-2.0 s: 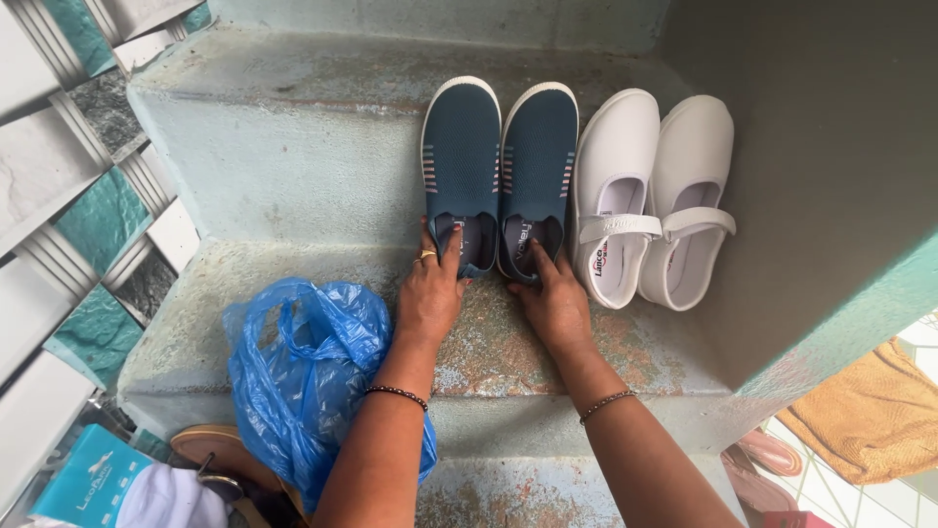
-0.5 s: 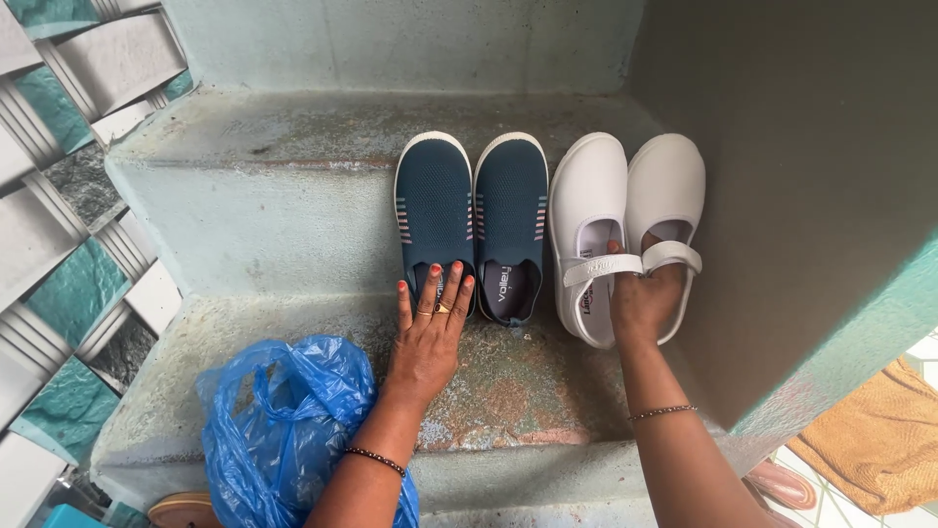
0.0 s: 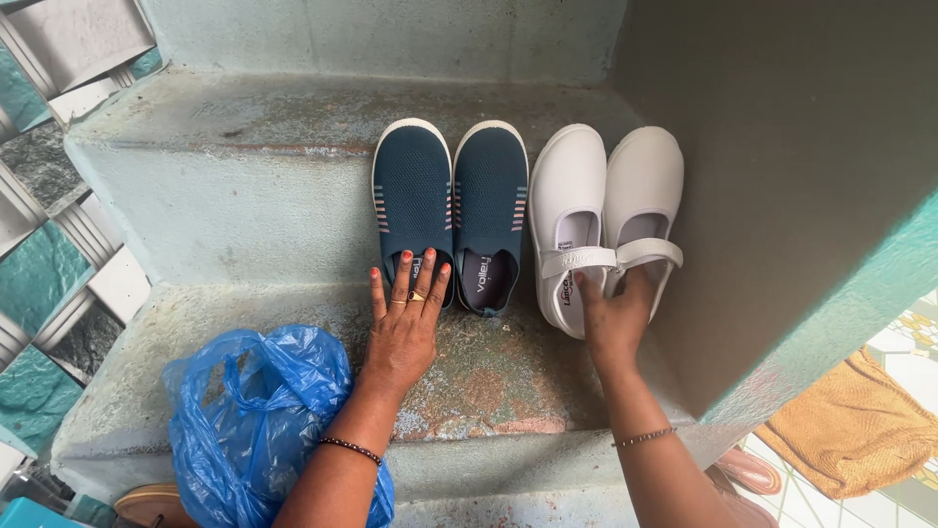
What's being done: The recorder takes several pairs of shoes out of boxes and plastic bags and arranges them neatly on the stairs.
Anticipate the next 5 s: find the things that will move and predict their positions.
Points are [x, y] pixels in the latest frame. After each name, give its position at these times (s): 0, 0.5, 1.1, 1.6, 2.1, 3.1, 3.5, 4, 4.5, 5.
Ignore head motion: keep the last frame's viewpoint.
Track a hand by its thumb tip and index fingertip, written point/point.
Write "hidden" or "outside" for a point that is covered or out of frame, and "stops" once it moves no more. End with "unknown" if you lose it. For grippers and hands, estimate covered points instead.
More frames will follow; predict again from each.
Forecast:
blue plastic bag: [261, 419] [261, 419] [261, 419] [261, 419] [261, 419] [261, 419] [261, 419] [261, 419] [314, 464] [325, 520]
left hand: [420, 314]/[446, 267] [433, 314]/[440, 268] [446, 324]/[422, 259] [429, 317]/[420, 304] [420, 317]/[413, 310] [449, 323]/[428, 280] [463, 316]/[409, 254] [483, 343]/[480, 285] [367, 326]/[339, 276] [375, 371]/[388, 340]
right hand: [580, 272]/[619, 248] [524, 344]/[522, 303] [478, 324]/[500, 295] [484, 318]/[498, 293] [479, 321]/[499, 308] [475, 320]/[509, 285] [474, 322]/[513, 266] [473, 325]/[506, 266] [457, 358]/[462, 301] [407, 407]/[413, 335]

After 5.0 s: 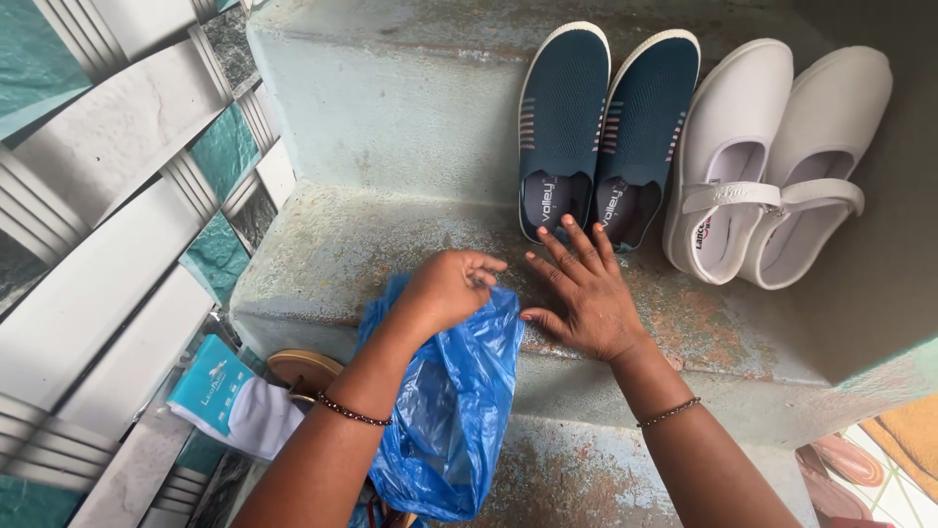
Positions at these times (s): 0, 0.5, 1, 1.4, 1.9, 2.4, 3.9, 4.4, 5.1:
blue plastic bag: [447, 399] [457, 430] [502, 515] [502, 515] [502, 515] [502, 515] [502, 515] hidden hidden
tan wedge sandal with brown straps: hidden hidden [417, 434] [416, 442] [461, 433] [442, 292] [403, 271] [352, 272] [421, 231]
tan wedge sandal with brown straps: [305, 378] [305, 378] [305, 378] [305, 378] [305, 378] [305, 378] [568, 338] [432, 232] [442, 231]
left hand: [484, 286]/[499, 259] [529, 280]/[529, 265] [498, 352]/[483, 336] [434, 362]/[430, 347] [471, 365]/[452, 349] [429, 193]/[420, 217] [428, 221]/[387, 209] [368, 225]/[379, 203] [399, 207]/[410, 182]
right hand: [517, 321]/[528, 256] [514, 325]/[523, 270] [519, 316]/[527, 280] [439, 408]/[479, 416] [477, 375]/[474, 365] [506, 300]/[504, 270] [547, 401]/[577, 338] [466, 275]/[484, 244] [510, 255]/[510, 232]

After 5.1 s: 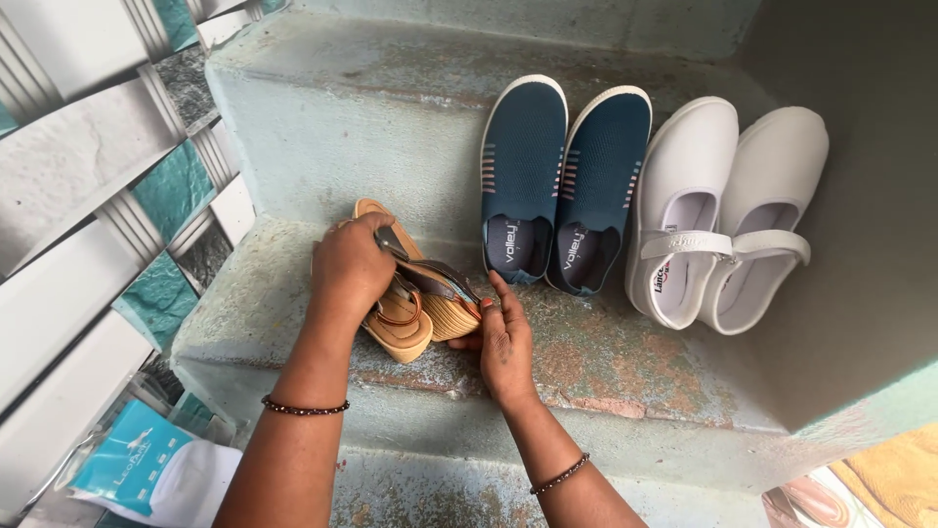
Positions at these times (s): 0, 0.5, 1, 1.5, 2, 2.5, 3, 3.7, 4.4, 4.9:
tan wedge sandal with brown straps: [421, 274] [416, 254] [432, 228] [466, 270] [467, 284] [469, 264] [471, 273] [505, 297] [477, 285] [479, 280]
left hand: [376, 250]/[389, 224] [395, 207]/[336, 188] [378, 203]/[414, 190] [477, 253]/[479, 224] [479, 291]/[476, 257] [487, 280]/[476, 246] [478, 297]/[486, 260] [505, 311]/[533, 247] [509, 305]/[510, 249] [513, 292]/[504, 226]
right hand: [489, 300]/[489, 275] [464, 319]/[481, 273] [473, 325]/[484, 276] [453, 325]/[482, 286] [497, 316]/[496, 286] [496, 319]/[495, 316] [502, 323]/[513, 286] [564, 299]/[532, 300] [539, 300]/[509, 284] [503, 325]/[504, 312]

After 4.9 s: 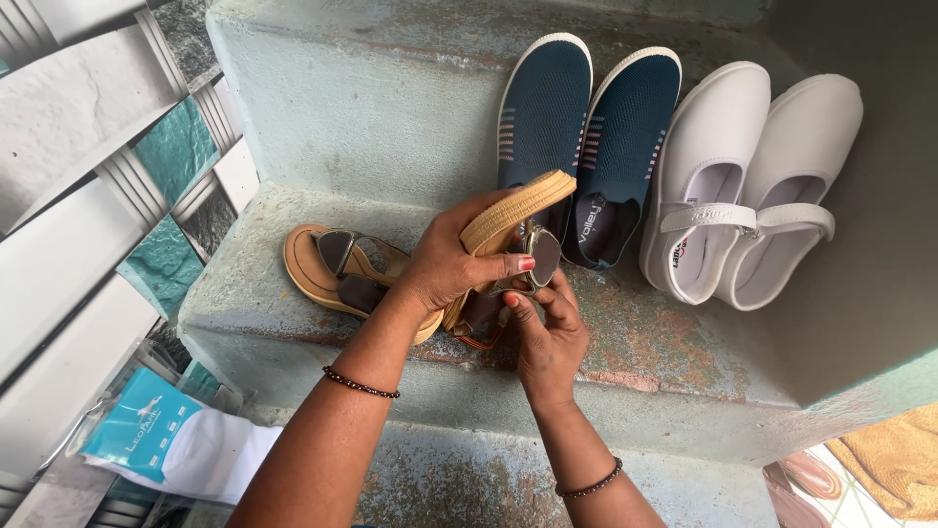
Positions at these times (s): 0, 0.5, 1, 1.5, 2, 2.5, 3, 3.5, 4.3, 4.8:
tan wedge sandal with brown straps: [355, 279] [355, 279] [355, 279] [366, 285] [369, 280] [388, 257] [440, 242] [431, 267] [441, 325] [453, 336]
tan wedge sandal with brown straps: [503, 249] [486, 239] [504, 231] [428, 247] [463, 221] stops
left hand: [530, 264]/[519, 194] [486, 221]/[496, 215] [463, 209]/[449, 160] [328, 227]/[312, 238] [369, 216]/[316, 203] [409, 176]/[395, 139] [465, 193]/[470, 186] [434, 202]/[440, 165] [462, 262]/[466, 263] [476, 239]/[479, 230]
right hand: [516, 298]/[516, 285] [485, 321]/[503, 271] [462, 322]/[513, 254] [478, 311]/[491, 278] [473, 315]/[486, 285] [419, 346]/[435, 281] [457, 325]/[447, 275] [458, 311]/[452, 275] [464, 302]/[466, 292] [475, 290]/[483, 245]

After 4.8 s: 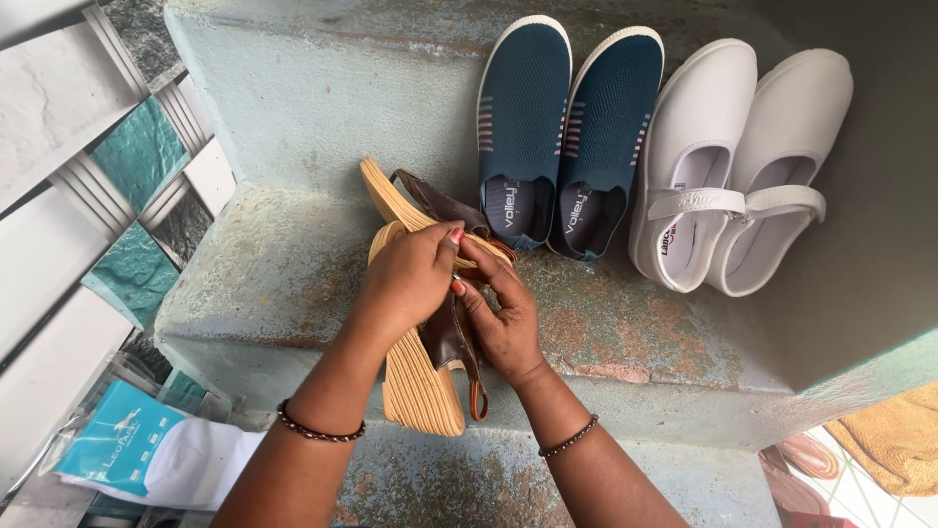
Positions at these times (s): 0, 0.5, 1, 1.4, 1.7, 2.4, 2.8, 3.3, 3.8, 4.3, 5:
tan wedge sandal with brown straps: [421, 340] [434, 350] [438, 344] [434, 343] [430, 337] [438, 321] [434, 323] [437, 338] [384, 305] [400, 227] [397, 210]
left hand: [455, 233]/[458, 224] [468, 329]/[481, 232] [470, 324]/[477, 267] [468, 318]/[459, 292] [471, 294]/[459, 293] [455, 269]/[459, 250] [449, 266]/[447, 253] [453, 292]/[417, 263] [380, 217]/[382, 199] [410, 195]/[416, 186] [443, 201]/[447, 173]
right hand: [456, 286]/[463, 239] [470, 286]/[461, 261] [479, 277]/[487, 269] [479, 285]/[485, 273] [498, 305]/[479, 272] [473, 279]/[465, 253] [472, 284]/[464, 266] [479, 274]/[467, 257] [472, 277]/[457, 272] [433, 319]/[430, 285] [428, 340]/[426, 305]

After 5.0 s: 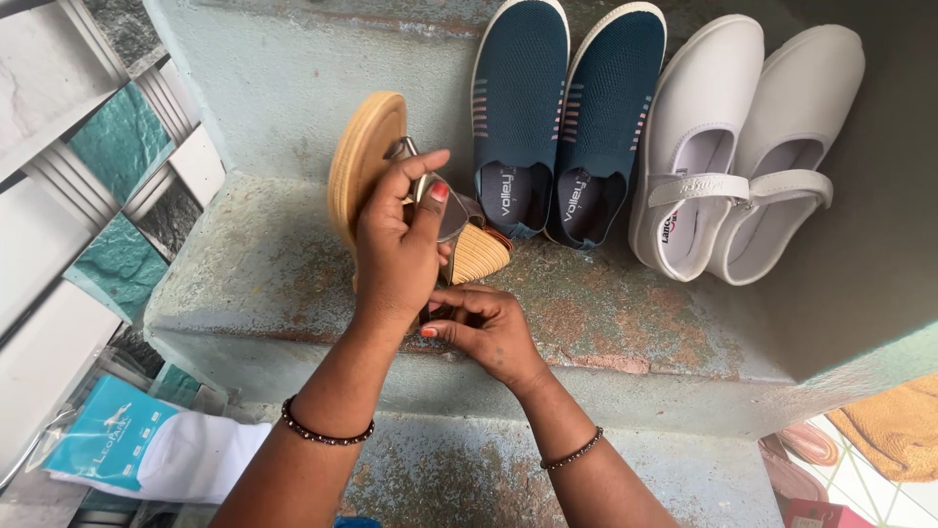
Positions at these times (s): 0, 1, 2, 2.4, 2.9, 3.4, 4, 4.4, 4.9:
tan wedge sandal with brown straps: [396, 198] [431, 215] [415, 215] [367, 211] [345, 217] [335, 229] [365, 244] [462, 85] outside
tan wedge sandal with brown straps: [469, 242] [469, 242] [469, 242] [440, 227] [418, 229] [400, 210] [462, 203] outside outside
left hand: [444, 189]/[447, 159] [426, 212]/[419, 215] [365, 216]/[395, 195] [310, 195]/[342, 184] [279, 194]/[322, 180] [267, 206]/[329, 181] [318, 203]/[385, 198] [365, 36]/[462, 17] outside
right hand: [428, 331]/[426, 295] [441, 324]/[435, 319] [471, 284]/[461, 266] [497, 264]/[507, 243] [451, 279]/[488, 235] [431, 335]/[426, 317] [443, 307]/[451, 252] [570, 149]/[610, 33] outside

